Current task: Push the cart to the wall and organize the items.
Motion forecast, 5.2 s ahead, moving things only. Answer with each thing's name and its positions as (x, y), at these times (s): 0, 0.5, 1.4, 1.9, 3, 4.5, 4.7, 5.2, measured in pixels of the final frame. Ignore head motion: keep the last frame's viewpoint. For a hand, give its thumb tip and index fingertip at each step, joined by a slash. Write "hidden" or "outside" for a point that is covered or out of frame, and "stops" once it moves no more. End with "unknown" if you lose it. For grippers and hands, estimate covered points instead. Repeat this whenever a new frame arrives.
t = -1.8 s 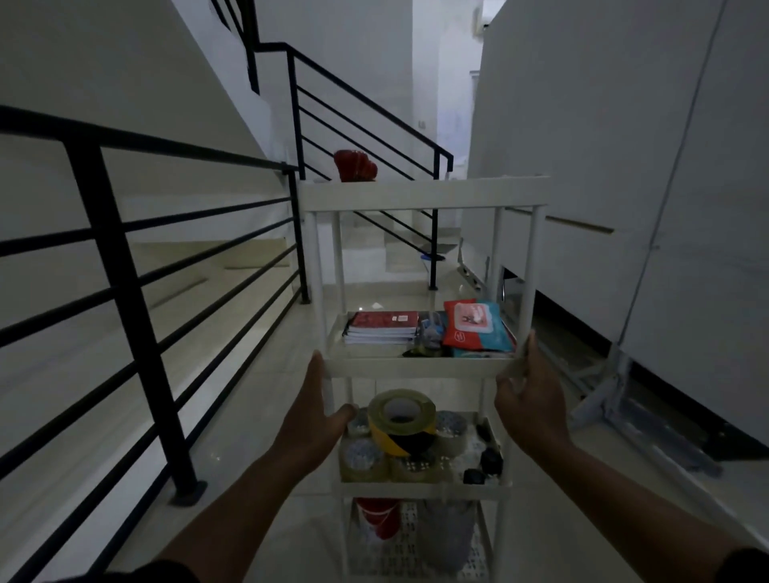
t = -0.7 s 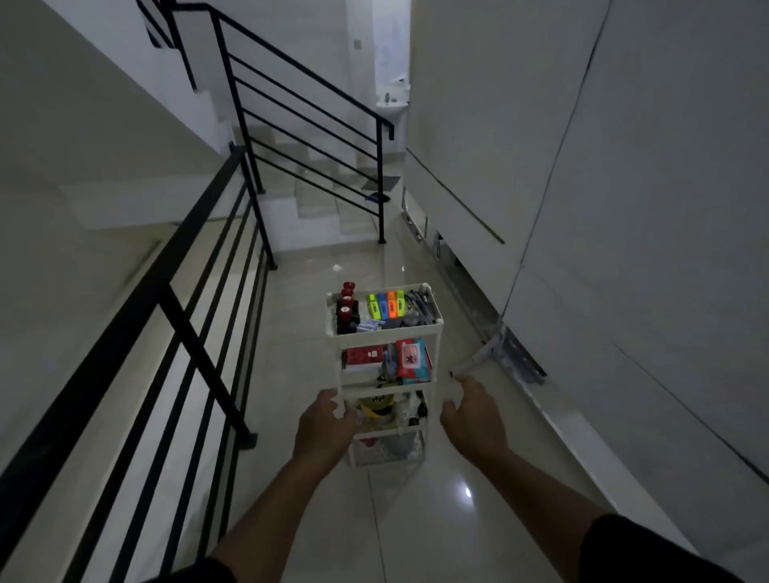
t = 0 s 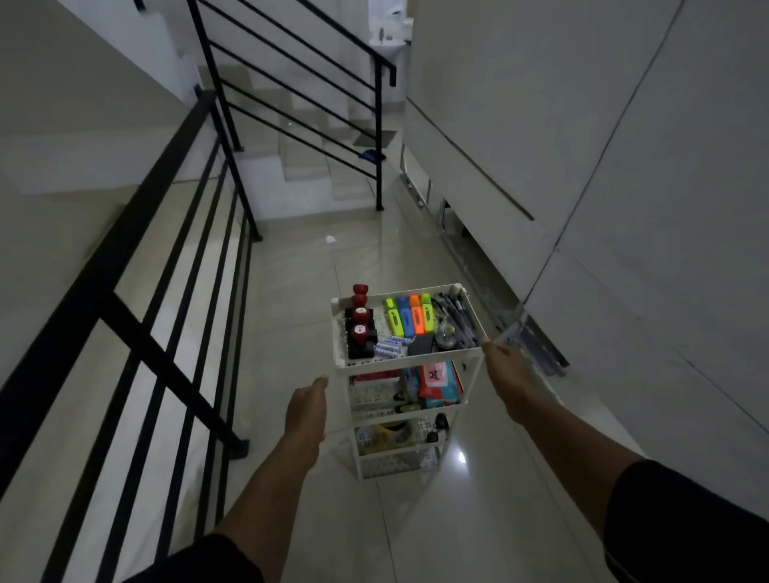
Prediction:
white four-tier plastic cart: (404, 373) (399, 374) (450, 357) (493, 360) (546, 346) (599, 346) (601, 339) (619, 335)
left hand: (322, 377)/(324, 390) (348, 330)/(345, 330) (398, 281)/(400, 278) (474, 244)/(478, 260) (512, 254)/(522, 252) (592, 250)/(602, 253) (584, 248)/(595, 250) (592, 253)/(600, 251)
right hand: (484, 336)/(477, 356) (476, 327)/(478, 325) (508, 352)/(504, 352) (499, 363)/(518, 365) (588, 319)/(600, 326) (641, 339)/(661, 341) (655, 324)/(667, 328) (696, 324)/(703, 325)

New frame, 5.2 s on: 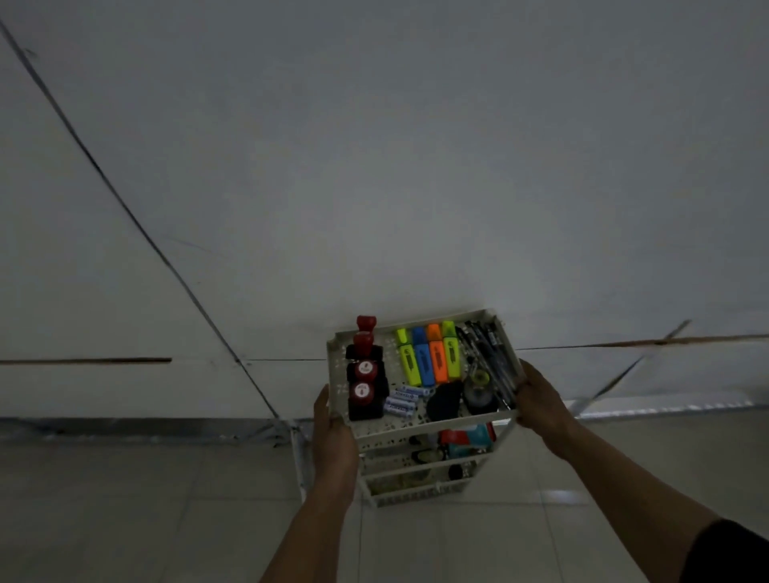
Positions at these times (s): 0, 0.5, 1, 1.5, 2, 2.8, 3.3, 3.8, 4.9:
white four-tier plastic cart: (421, 399) (428, 395) (427, 403) (428, 408) (421, 413) (427, 412) stops
left hand: (336, 403)/(334, 382) (349, 381)/(349, 365) (344, 382)/(344, 370) (343, 381)/(342, 367) (337, 389)/(337, 366) (340, 385)/(339, 368) (321, 376)/(318, 357) (337, 392)/(309, 347) (351, 458)/(359, 476)
right hand: (509, 375)/(502, 362) (523, 373)/(515, 362) (524, 377)/(518, 365) (416, 321)/(411, 319) (379, 309)/(384, 311) (378, 323)/(369, 315) (392, 325)/(385, 315) (572, 352)/(597, 311) (548, 454)/(550, 443)

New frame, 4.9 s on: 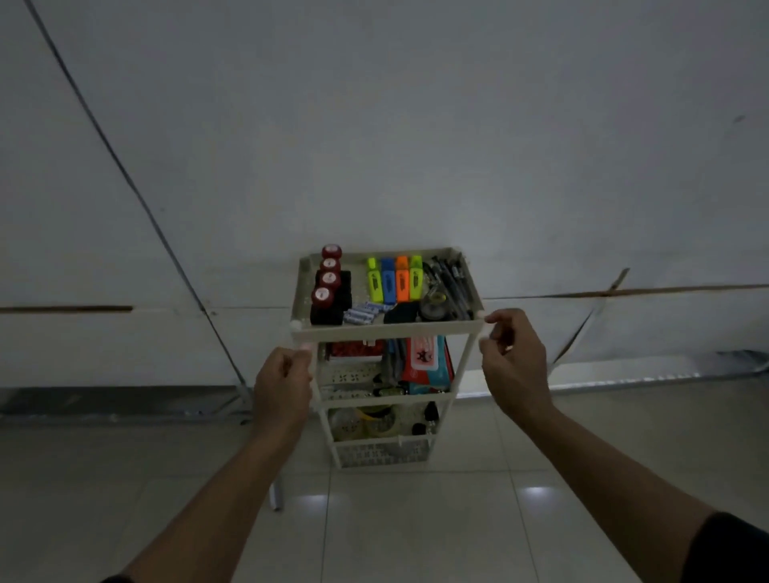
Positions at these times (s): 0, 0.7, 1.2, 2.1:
white four-tier plastic cart: (386, 346) (389, 352) (387, 383) (385, 386)
left hand: (302, 344)/(310, 364) (342, 422)/(318, 386) (340, 463)/(313, 437) (352, 459)/(334, 432)
right hand: (485, 338)/(486, 326) (446, 425)/(457, 376) (452, 450)/(463, 417) (426, 464)/(439, 430)

